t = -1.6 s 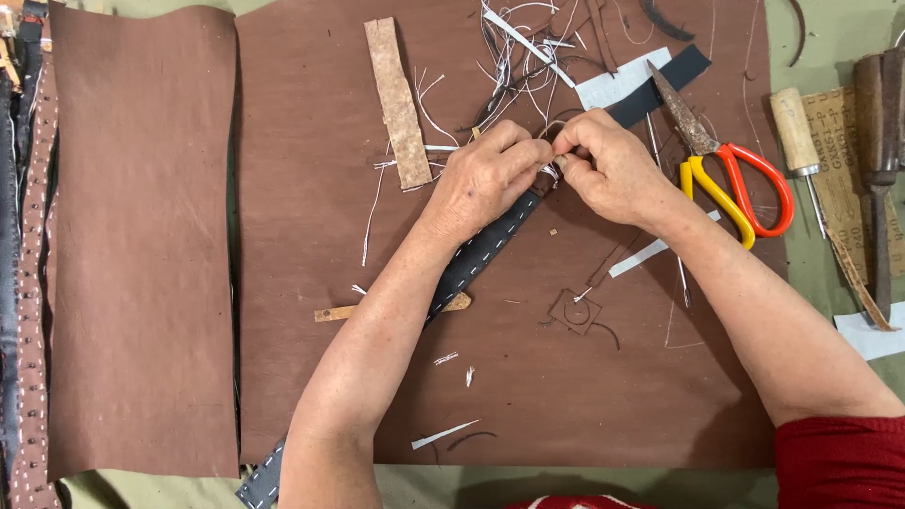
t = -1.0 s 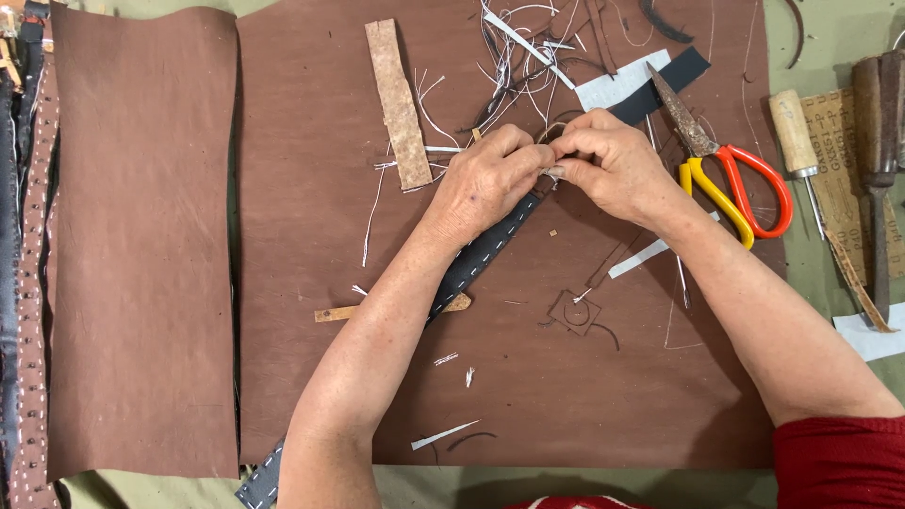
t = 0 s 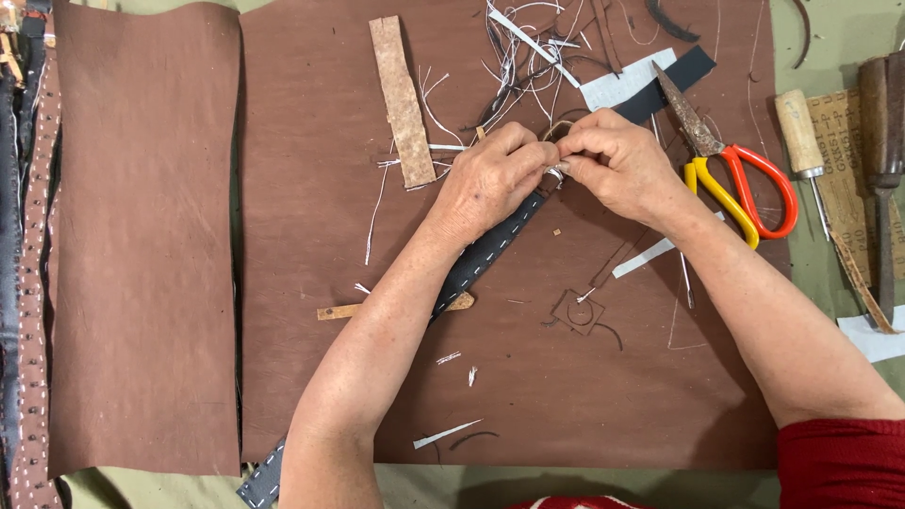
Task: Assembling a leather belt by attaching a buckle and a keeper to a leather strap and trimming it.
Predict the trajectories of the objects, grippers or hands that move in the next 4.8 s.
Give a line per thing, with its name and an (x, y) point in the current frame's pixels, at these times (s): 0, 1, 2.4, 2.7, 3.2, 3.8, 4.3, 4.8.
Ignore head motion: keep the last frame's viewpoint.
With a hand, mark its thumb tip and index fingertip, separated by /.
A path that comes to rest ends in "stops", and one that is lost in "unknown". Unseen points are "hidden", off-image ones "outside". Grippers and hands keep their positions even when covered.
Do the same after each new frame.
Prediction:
right hand: (563, 160)/(553, 154) (569, 168)/(560, 161) (564, 175)/(560, 168) (567, 174)/(568, 176) (557, 175)/(559, 174) (570, 172)/(564, 159) (557, 171)/(556, 151) (557, 168)/(552, 159)

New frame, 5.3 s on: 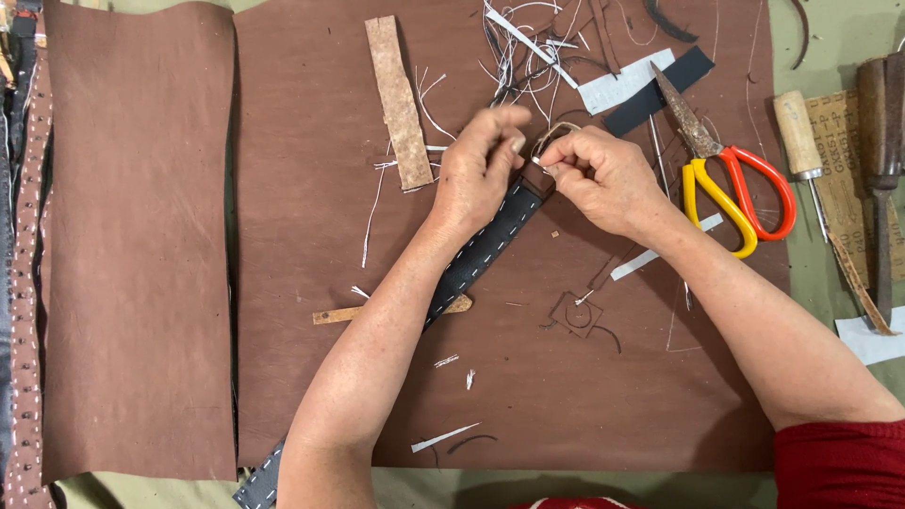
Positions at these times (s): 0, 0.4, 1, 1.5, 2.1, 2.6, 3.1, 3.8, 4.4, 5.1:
left hand: (518, 141)/(528, 114) (527, 162)/(542, 151) (535, 171)/(546, 128) (533, 168)/(554, 151) (546, 157)/(556, 162) (543, 161)/(541, 157) (542, 160)/(536, 158) (556, 164)/(553, 162) (557, 162)/(554, 161) (541, 144)/(548, 132)

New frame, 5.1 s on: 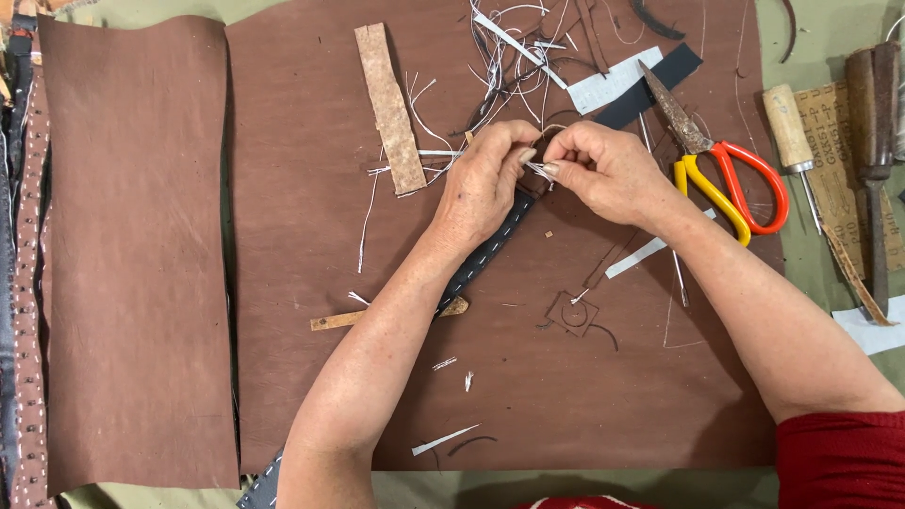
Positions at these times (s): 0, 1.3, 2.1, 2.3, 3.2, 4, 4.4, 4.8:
left hand: (532, 145)/(538, 134) (522, 148)/(521, 148) (533, 156)/(502, 113) (522, 140)/(521, 136) (502, 129)/(500, 134) (504, 128)/(503, 135) (502, 127)/(504, 134) (515, 133)/(502, 125)
right hand: (551, 165)/(548, 161) (558, 154)/(552, 148) (555, 148)/(550, 141) stops

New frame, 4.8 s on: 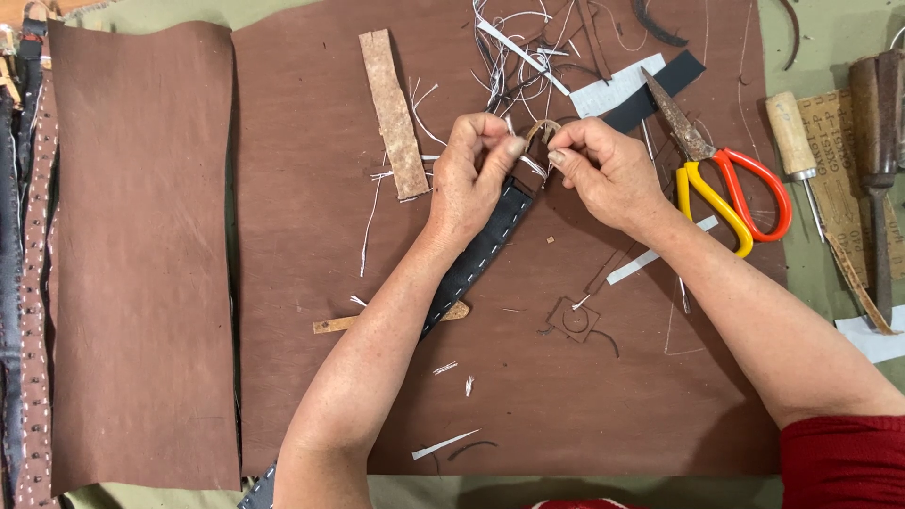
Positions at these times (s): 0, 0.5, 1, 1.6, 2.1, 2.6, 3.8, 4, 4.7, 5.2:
left hand: (517, 139)/(504, 130) (516, 147)/(501, 108) (519, 143)/(522, 139) (511, 151)/(507, 150) (511, 152)/(509, 150) (539, 165)/(544, 163) (551, 171)/(542, 157) (553, 172)/(548, 158) (552, 172)/(552, 157) (550, 170)/(553, 165)
right hand: (557, 151)/(554, 147) (557, 151)/(553, 149) (554, 154)/(550, 151) (553, 173)/(545, 174) (556, 176)/(548, 176) (554, 177)/(542, 175) (559, 156)/(555, 141) (559, 155)/(557, 139) (549, 160)/(544, 157) (566, 142)/(551, 139)

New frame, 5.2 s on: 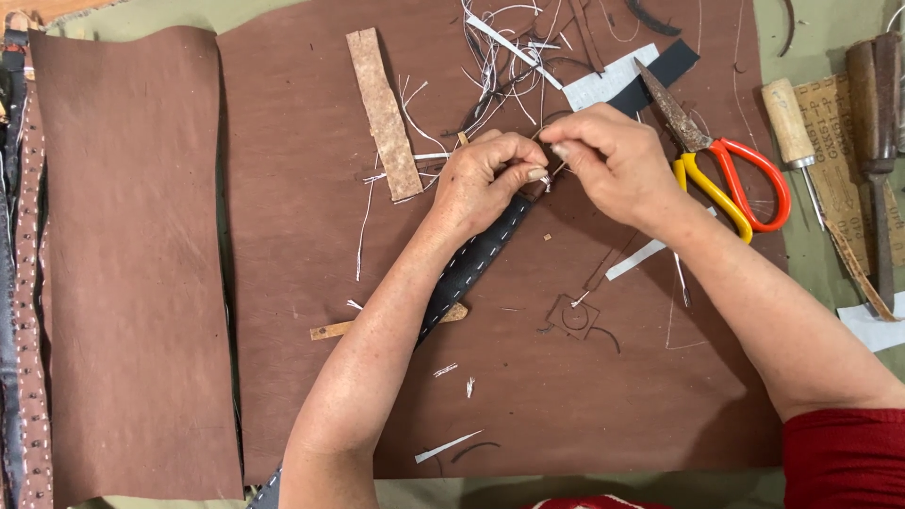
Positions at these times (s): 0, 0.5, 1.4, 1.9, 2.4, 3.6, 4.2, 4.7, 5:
black stitched leather belt with buckle: (460, 276) (458, 274) (465, 279) (459, 275) (463, 274) (459, 289) (461, 295) stops
left hand: (543, 168)/(546, 162) (545, 167)/(547, 158) (554, 166)/(555, 164) (490, 127)/(479, 108) (502, 142)/(509, 145) (511, 170)/(505, 143) (523, 176)/(511, 140) (528, 178)/(519, 144) (527, 181)/(521, 147)
right hand: (559, 138)/(543, 136) (549, 161)/(533, 155) (531, 175)/(541, 169) (537, 158)/(535, 152) (548, 136)/(545, 150) (560, 150)/(561, 141) (573, 149)/(566, 140) (552, 161)/(539, 152) (550, 162)/(538, 157)

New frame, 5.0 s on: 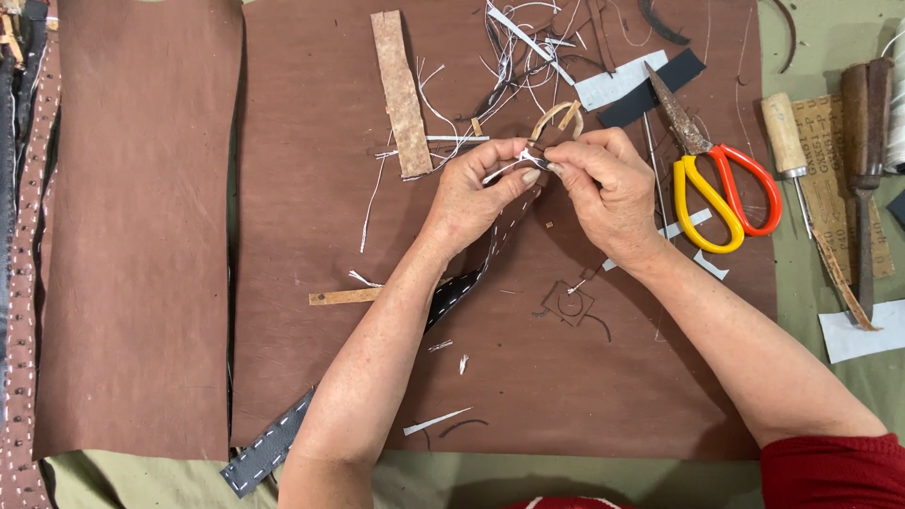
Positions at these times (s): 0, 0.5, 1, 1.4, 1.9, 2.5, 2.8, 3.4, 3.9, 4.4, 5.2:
scissors with red and yellow handles: (704, 154) (704, 154) (704, 154) (704, 154) (704, 154) (704, 154) (704, 154) (709, 155) (714, 146) (625, 181) (584, 234)
left hand: (535, 173)/(532, 139) (534, 174)/(531, 141) (523, 160)/(524, 135) (528, 165)/(528, 140) (527, 162)/(529, 140) (535, 172)/(527, 137) (524, 160)/(512, 128) (512, 151)/(510, 135) (512, 153)/(505, 118) (505, 145)/(501, 120) (512, 152)/(504, 116)
right hand: (559, 156)/(549, 149) (556, 160)/(543, 153) (556, 159)/(547, 143) (550, 164)/(546, 149) (549, 162)/(542, 150) (576, 145)/(573, 143) (564, 152)/(560, 147) (704, 207)/(718, 155) (734, 199)/(749, 156) (662, 225)/(597, 178) (634, 222)/(562, 245)

